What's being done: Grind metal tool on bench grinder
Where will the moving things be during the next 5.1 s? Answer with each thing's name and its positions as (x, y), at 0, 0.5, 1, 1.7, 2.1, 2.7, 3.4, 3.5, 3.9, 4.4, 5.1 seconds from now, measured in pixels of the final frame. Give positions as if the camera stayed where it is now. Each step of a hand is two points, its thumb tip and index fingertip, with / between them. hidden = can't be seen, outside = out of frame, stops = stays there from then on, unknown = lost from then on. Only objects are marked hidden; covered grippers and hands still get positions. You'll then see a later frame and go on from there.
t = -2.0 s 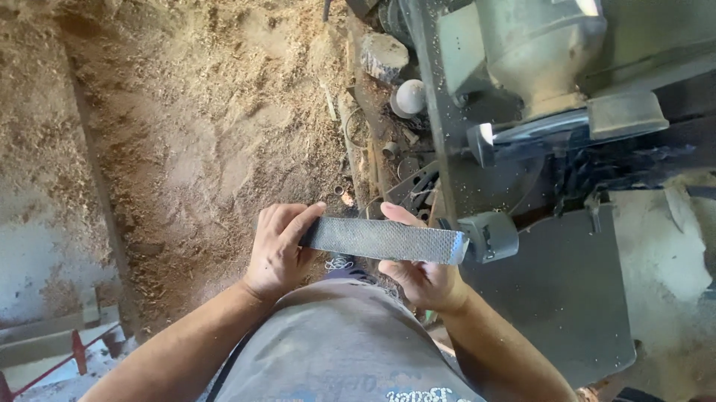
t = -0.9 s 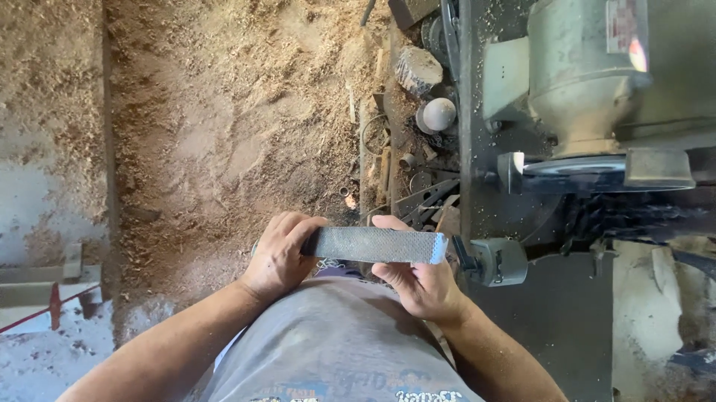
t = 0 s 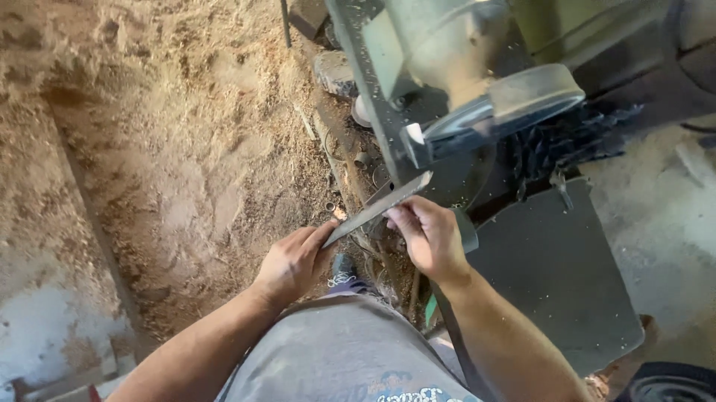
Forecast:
flat metal rasp file: (376, 210) (403, 178) (402, 171) (398, 167) (400, 165) (396, 168) (401, 164) stops
left hand: (333, 248)/(335, 226) (368, 222)/(369, 205) (365, 215)/(367, 201) (363, 210)/(362, 207) (364, 210)/(364, 208) (363, 209)/(366, 208) (366, 204)/(369, 201) (369, 205)/(371, 203) (367, 205)/(368, 203) (368, 203)/(365, 206) (369, 197)/(367, 202)
right hand: (389, 211)/(385, 222) (418, 173)/(419, 185) (430, 153)/(423, 177) (423, 151)/(413, 171) (424, 149)/(414, 173) (424, 147)/(412, 166) (431, 142)/(417, 167) (430, 142)/(418, 168) (424, 144)/(415, 165) (432, 144)/(421, 167) (425, 143)/(416, 167)

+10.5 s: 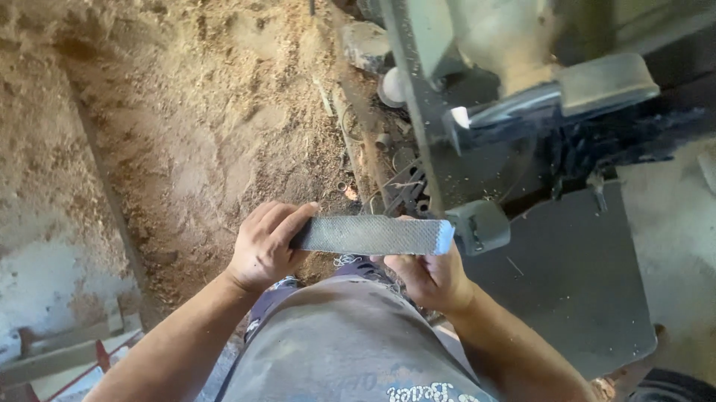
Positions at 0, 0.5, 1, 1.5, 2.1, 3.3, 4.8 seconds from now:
flat metal rasp file: (374, 236) (270, 259) (297, 255) (403, 220) (460, 185) (468, 151) (465, 146)
left hand: (312, 237)/(313, 210) (215, 272)/(214, 245) (254, 272)/(250, 239) (357, 264)/(361, 218) (421, 220)/(423, 213) (438, 186)/(433, 189) (434, 179)/(425, 184)
right hand: (379, 254)/(376, 245) (281, 281)/(271, 238) (308, 275)/(300, 225) (420, 221)/(420, 225) (475, 186)/(469, 190) (503, 145)/(495, 157) (498, 138)/(490, 158)

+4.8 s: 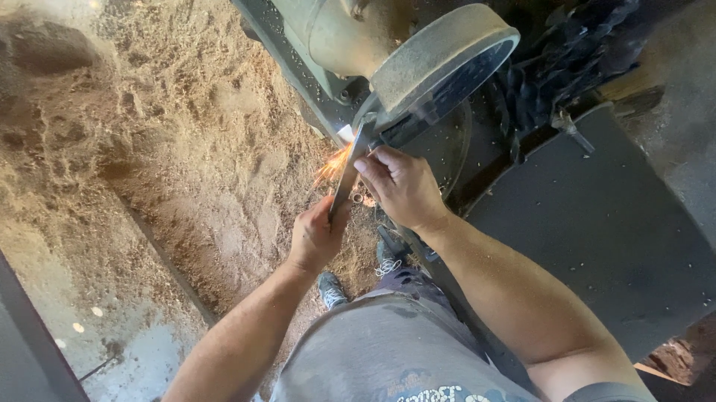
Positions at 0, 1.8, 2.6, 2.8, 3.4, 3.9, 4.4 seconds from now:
left hand: (348, 208)/(343, 214) (331, 211)/(333, 210) (350, 220)/(342, 221) (347, 202)/(345, 191) (347, 211)/(347, 210) (345, 206)/(341, 221) (350, 209)/(346, 221)

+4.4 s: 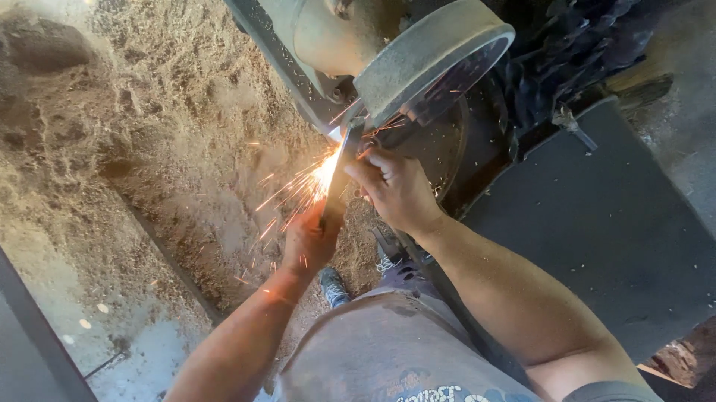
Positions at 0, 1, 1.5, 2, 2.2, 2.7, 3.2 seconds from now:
flat metal rasp file: (341, 173) (341, 170) (339, 171) (338, 183) (346, 206) (256, 313) (169, 367)
left hand: (341, 212)/(338, 224) (337, 218)/(329, 219) (343, 208)/(341, 216) (339, 211)/(332, 224) (326, 239)/(320, 227) (247, 327)/(227, 308) (180, 385)/(156, 368)
right hand: (353, 167)/(359, 185) (350, 156)/(356, 180) (345, 158)/(354, 177) (349, 166)/(354, 190) (338, 232)/(355, 236) (221, 338)/(249, 355) (129, 396)/(167, 401)

